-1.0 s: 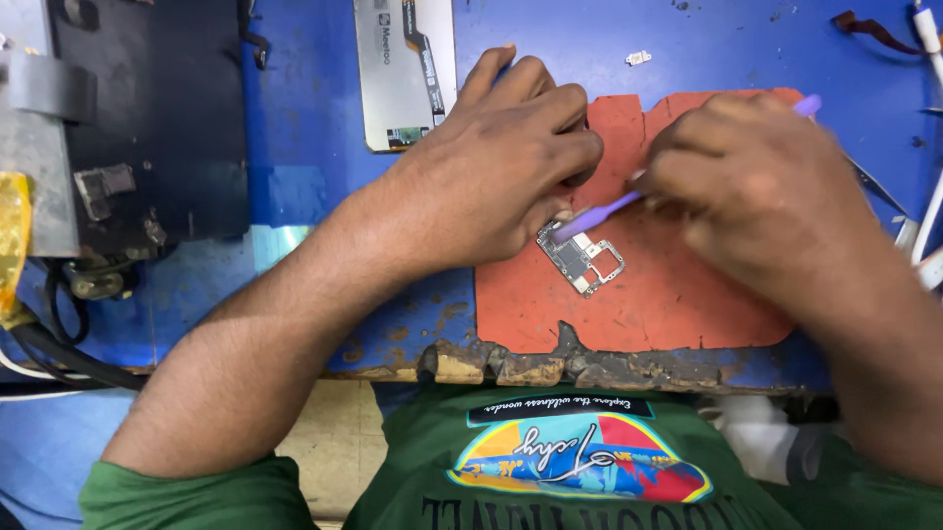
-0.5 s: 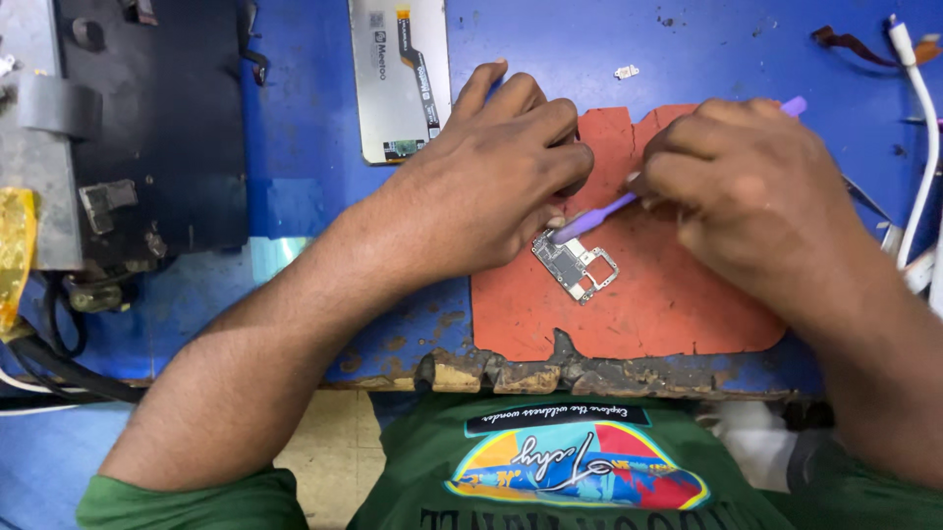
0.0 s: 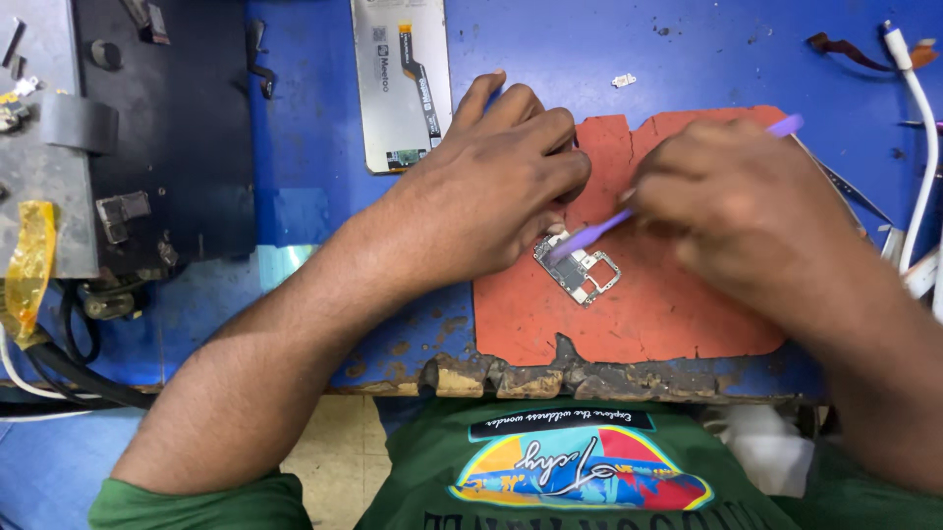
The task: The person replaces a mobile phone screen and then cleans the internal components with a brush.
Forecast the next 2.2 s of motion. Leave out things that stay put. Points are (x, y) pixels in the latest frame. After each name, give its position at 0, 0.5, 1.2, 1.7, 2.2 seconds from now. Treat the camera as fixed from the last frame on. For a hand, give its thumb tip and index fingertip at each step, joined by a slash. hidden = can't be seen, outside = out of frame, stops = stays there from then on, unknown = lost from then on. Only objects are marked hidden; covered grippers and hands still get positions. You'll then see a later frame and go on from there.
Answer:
purple toothbrush: (616, 219) (603, 240) (607, 232) (611, 227) (619, 223)
left hand: (547, 221)/(555, 194) (542, 222)/(554, 196) (558, 177)/(595, 174) (585, 432)/(599, 433) (585, 374)/(571, 370)
right hand: (653, 233)/(632, 216) (653, 245)/(633, 226) (674, 247)/(632, 223) (629, 249)/(611, 219) (659, 259)/(622, 220)

